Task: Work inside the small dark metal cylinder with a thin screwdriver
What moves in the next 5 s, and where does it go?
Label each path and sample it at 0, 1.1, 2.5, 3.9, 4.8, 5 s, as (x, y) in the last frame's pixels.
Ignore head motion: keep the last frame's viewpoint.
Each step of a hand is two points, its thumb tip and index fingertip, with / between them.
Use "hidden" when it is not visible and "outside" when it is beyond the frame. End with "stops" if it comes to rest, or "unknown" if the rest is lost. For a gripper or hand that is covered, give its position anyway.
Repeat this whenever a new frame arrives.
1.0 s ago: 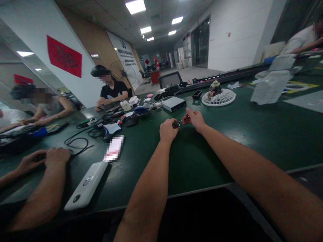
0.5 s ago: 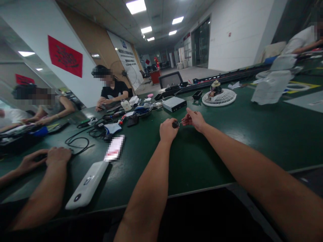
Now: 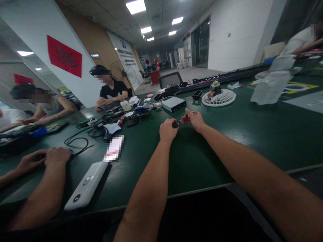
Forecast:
right hand: (186, 107)/(185, 117) (192, 104)/(187, 117) (181, 126)/(182, 124) (190, 106)/(185, 116) (184, 111)/(184, 120) (183, 111)/(183, 120)

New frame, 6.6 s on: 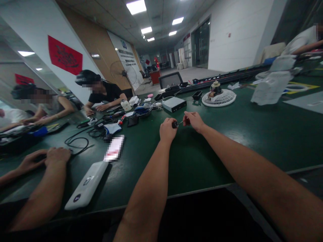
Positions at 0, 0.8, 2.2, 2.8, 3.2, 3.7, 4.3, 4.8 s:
right hand: (183, 110)/(183, 121) (184, 109)/(184, 120) (182, 126)/(181, 124) (181, 126)/(183, 121) (180, 115)/(180, 118) (186, 107)/(184, 119) stops

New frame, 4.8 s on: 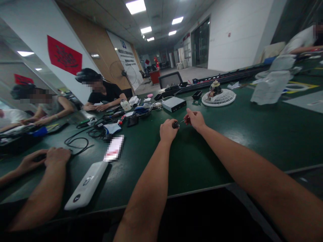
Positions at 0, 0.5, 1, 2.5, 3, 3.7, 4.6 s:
thin red-handled screwdriver: (187, 119) (186, 118) (187, 120) (182, 124) (183, 123) (186, 119) (185, 117)
small black insert: hidden hidden hidden (180, 131) (181, 130) (180, 123) hidden
right hand: (186, 107)/(185, 118) (186, 107)/(184, 117) (185, 109)/(184, 118) (180, 133)/(178, 128) (181, 131)/(180, 126) (180, 125)/(182, 120) (186, 107)/(183, 118)

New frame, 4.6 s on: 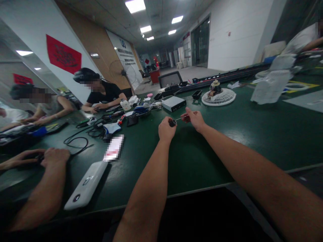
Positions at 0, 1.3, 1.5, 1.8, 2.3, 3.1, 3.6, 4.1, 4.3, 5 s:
left hand: (175, 125)/(173, 121) (176, 127)/(175, 122) (176, 127)/(175, 122) (177, 127)/(176, 122) (177, 127)/(177, 121) (174, 125)/(174, 120) (177, 127)/(175, 121) (179, 128)/(179, 121) (180, 127)/(179, 120) (175, 126)/(173, 121)
right hand: (186, 106)/(183, 117) (182, 110)/(182, 119) (182, 109)/(182, 120) (182, 109)/(182, 120) (181, 110)/(182, 119) (181, 116)/(183, 118) (180, 125)/(181, 120) (180, 124)/(182, 120) (178, 124)/(183, 119) (188, 105)/(184, 116)

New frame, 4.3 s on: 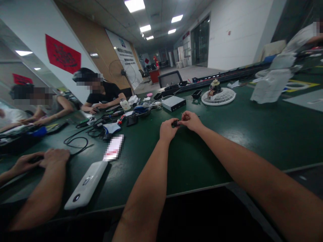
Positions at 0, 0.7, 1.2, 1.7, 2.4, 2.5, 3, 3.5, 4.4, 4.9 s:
small black insert: (178, 123) hidden hidden hidden hidden hidden hidden hidden (187, 127) (182, 126)
right hand: (178, 123)/(182, 119) (188, 105)/(183, 115) (184, 107)/(183, 119) (185, 106)/(183, 117) (184, 107)/(183, 118) (183, 108)/(182, 119) (182, 110)/(182, 119) (181, 110)/(181, 119) (184, 107)/(184, 118) (182, 127)/(183, 123)

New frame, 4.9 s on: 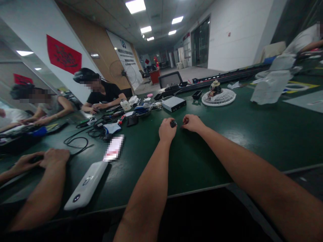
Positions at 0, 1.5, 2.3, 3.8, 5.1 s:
right hand: (183, 127)/(184, 124) (180, 123)/(183, 119) (182, 110)/(180, 117) (184, 107)/(184, 117) (184, 107)/(183, 117)

